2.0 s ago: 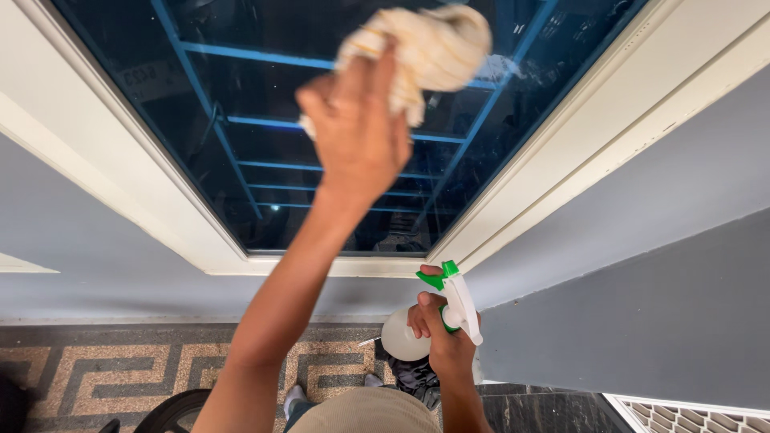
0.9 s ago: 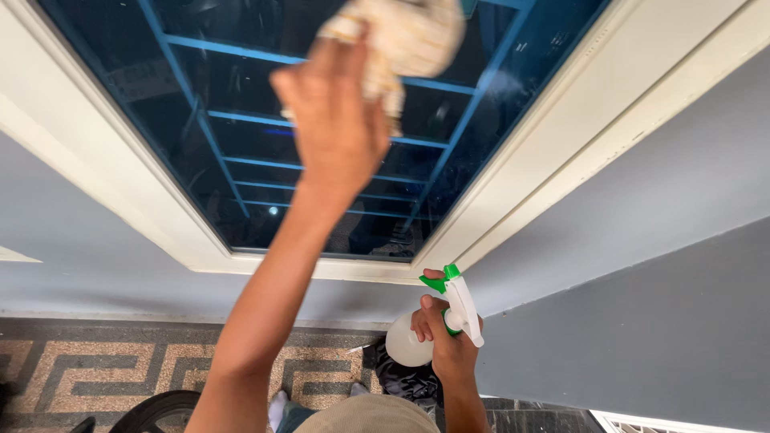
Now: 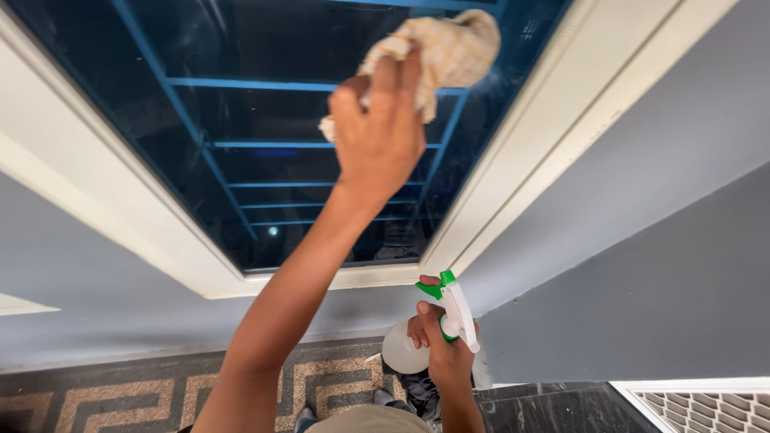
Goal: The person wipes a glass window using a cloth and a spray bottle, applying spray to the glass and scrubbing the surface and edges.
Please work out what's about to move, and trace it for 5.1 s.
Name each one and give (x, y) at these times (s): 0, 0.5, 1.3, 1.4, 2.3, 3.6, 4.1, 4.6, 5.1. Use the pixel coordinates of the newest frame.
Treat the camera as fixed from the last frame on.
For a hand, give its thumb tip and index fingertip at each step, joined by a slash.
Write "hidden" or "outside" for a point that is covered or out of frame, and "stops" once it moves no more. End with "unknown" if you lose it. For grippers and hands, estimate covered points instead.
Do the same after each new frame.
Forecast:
cream checked cloth: (431, 60) (407, 86) (126, 65) (117, 64) (90, 110) (234, 211) (317, 78) (410, 97) (463, 177)
white and green spray bottle: (433, 327) (461, 331) (341, 343) (320, 347) (234, 350) (309, 343) (386, 334) (456, 328) (494, 329)
left hand: (398, 94)/(409, 53) (384, 120)/(387, 78) (105, 122)/(68, 62) (98, 118)/(55, 55) (91, 162)/(43, 112) (224, 227)/(212, 205) (306, 124)/(294, 74) (391, 134)/(391, 93) (454, 193)/(466, 174)
right hand: (422, 302)/(422, 280) (453, 305)/(451, 283) (325, 321)/(326, 289) (303, 326)/(305, 293) (222, 326)/(230, 299) (296, 318)/(302, 291) (373, 309)/(374, 284) (444, 301)/(444, 280) (482, 305)/(477, 284)

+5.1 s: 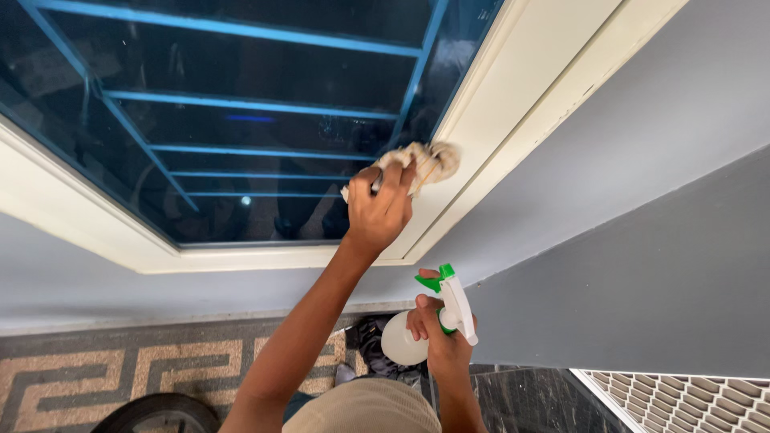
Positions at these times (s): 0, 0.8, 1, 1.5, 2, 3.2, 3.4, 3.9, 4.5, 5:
cream checked cloth: (411, 165) (372, 237) (361, 204) (282, 177) (378, 236) (274, 246) (330, 246) (288, 218) (163, 193) (352, 144)
white and green spray bottle: (432, 319) (437, 324) (432, 320) (417, 317) (432, 323) (384, 337) (389, 338) (385, 335) (357, 336) (391, 336)
left hand: (402, 181)/(413, 162) (364, 245)/(368, 233) (355, 217)/(353, 200) (282, 191)/(267, 175) (369, 244)/(376, 237) (275, 255)/(267, 246) (327, 254)/(324, 243) (280, 234)/(274, 216) (171, 216)/(141, 197) (334, 171)/(338, 136)
right hand: (422, 295)/(421, 273) (427, 301)/(428, 278) (421, 297)/(421, 275) (406, 294)/(405, 270) (420, 299)/(420, 276) (371, 315)/(371, 290) (377, 316)/(378, 291) (373, 311)/(373, 286) (343, 313)/(341, 287) (377, 312)/(375, 288)

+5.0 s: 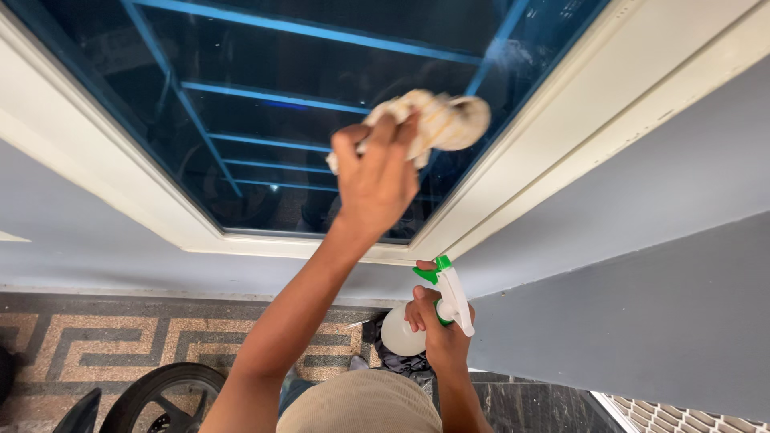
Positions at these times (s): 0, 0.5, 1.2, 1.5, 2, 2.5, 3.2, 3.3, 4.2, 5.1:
cream checked cloth: (421, 125) (466, 165) (232, 130) (287, 111) (445, 184) (419, 231) (347, 235) (331, 235) (199, 229) (282, 249)
white and green spray bottle: (430, 312) (456, 323) (415, 315) (391, 308) (417, 320) (465, 327) (428, 324) (411, 325) (249, 318) (282, 326)
left hand: (399, 150)/(411, 116) (444, 179)/(464, 156) (240, 146)/(218, 129) (277, 137)/(266, 112) (437, 191)/(449, 182) (410, 239)/(415, 231) (341, 242)/(340, 231) (324, 243)/(322, 231) (198, 232)/(183, 216) (243, 257)/(271, 244)
right hand: (419, 288)/(418, 266) (444, 299)/(444, 276) (402, 292)/(404, 268) (379, 287)/(383, 262) (411, 295)/(414, 273) (456, 305)/(455, 284) (416, 304)/(415, 281) (399, 304)/(399, 281) (225, 298)/(235, 268) (259, 311)/(279, 262)

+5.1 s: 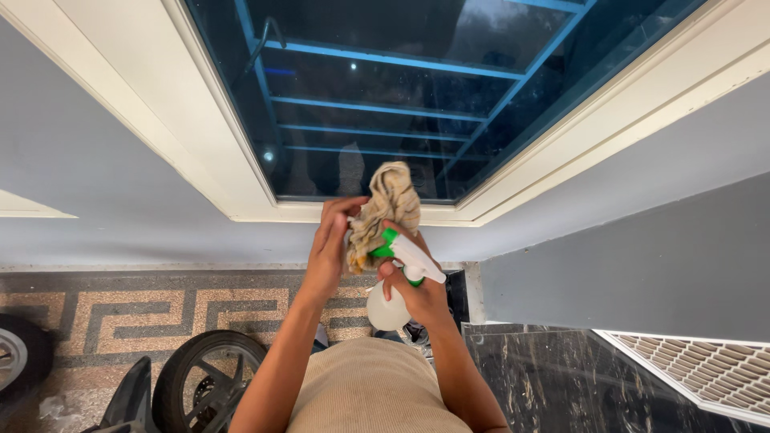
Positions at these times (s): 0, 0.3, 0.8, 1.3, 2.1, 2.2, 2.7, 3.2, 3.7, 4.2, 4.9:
cream checked cloth: (385, 210) (435, 181) (479, 167) (539, 154) (489, 97) (505, 76) (388, 62) outside outside outside outside
white and green spray bottle: (402, 279) (427, 257) (447, 255) (443, 277) (351, 258) (339, 255) (299, 245) (281, 239) (249, 220) (252, 218) (287, 220)
left hand: (345, 221)/(364, 209) (422, 299)/(407, 236) (445, 290)/(440, 254) (458, 291)/(460, 281) (375, 254)/(378, 259) (361, 252)/(360, 252) (325, 241)/(295, 216) (312, 234)/(286, 175) (283, 200)/(259, 159) (287, 198)/(266, 158) (321, 201)/(296, 160)
right hand: (382, 266)/(386, 222) (420, 236)/(437, 194) (461, 284)/(475, 178) (521, 181)/(539, 164) (466, 117)/(495, 91) (479, 95)/(512, 72) (361, 80)/(383, 63) (353, 5)/outside outside outside outside

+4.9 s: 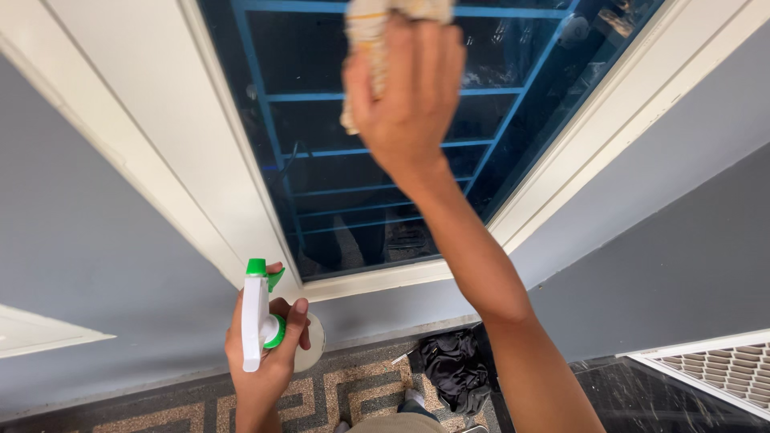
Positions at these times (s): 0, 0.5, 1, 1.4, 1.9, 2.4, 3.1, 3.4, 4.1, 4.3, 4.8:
cream checked cloth: (383, 36) (582, 70) (398, 41) (218, 45) (309, 47) (508, 56) (419, 54) (231, 39) (228, 78) (257, 116) (374, 147)
white and green spray bottle: (277, 327) (326, 315) (277, 331) (235, 347) (258, 341) (325, 321) (303, 337) (269, 343) (231, 344) (234, 342) (250, 337)
left hand: (307, 302)/(279, 265) (355, 296)/(333, 257) (307, 308)/(280, 270) (268, 322)/(241, 283) (291, 321)/(267, 281) (355, 305)/(336, 266) (331, 317)/(308, 280) (296, 317)/(270, 283) (261, 318)/(237, 281) (265, 316)/(242, 280) (281, 314)/(261, 276)
right hand: (357, 49)/(385, 20) (587, 56)/(606, 48) outside (205, 90)/(210, 58) (289, 79)/(301, 55) (538, 9)/outside (390, 63)/(417, 44) (229, 46)/(240, 18) (200, 108)/(213, 88) (230, 147)/(245, 130) (352, 165)/(370, 150)

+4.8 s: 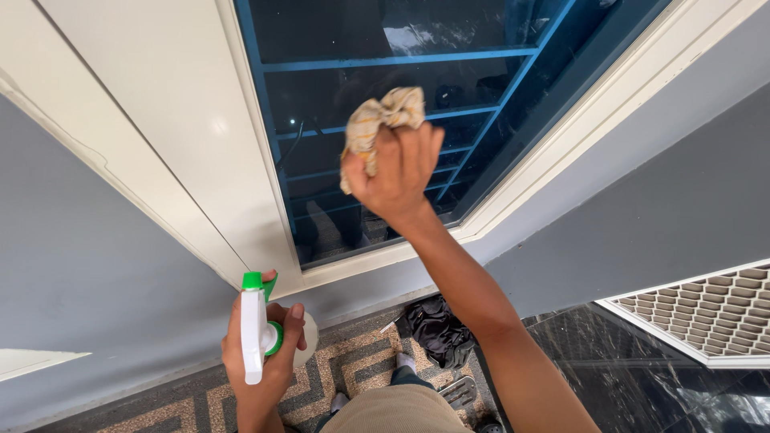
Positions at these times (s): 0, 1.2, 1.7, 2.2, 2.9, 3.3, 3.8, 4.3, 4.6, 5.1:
cream checked cloth: (379, 124) (575, 84) (533, 137) (559, 73) (509, 134) (515, 122) (509, 132) (494, 151) (498, 143) (479, 170)
white and green spray bottle: (272, 334) (395, 299) (429, 289) (438, 287) (435, 283) (436, 278) (436, 271) stops
left hand: (299, 307)/(272, 271) (417, 282)/(397, 242) (447, 274)/(429, 236) (455, 270)/(436, 234) (453, 268)/(434, 234) (454, 263)/(436, 228) (453, 258)/(438, 224) stops
right hand: (357, 145)/(375, 127) (561, 90)/(583, 77) (515, 147)/(541, 131) (535, 88)/(566, 68) (493, 145)/(512, 129) (496, 135)/(517, 118) (492, 144)/(511, 129) (480, 161)/(494, 149) (483, 155)/(498, 141) (466, 181)/(479, 170)

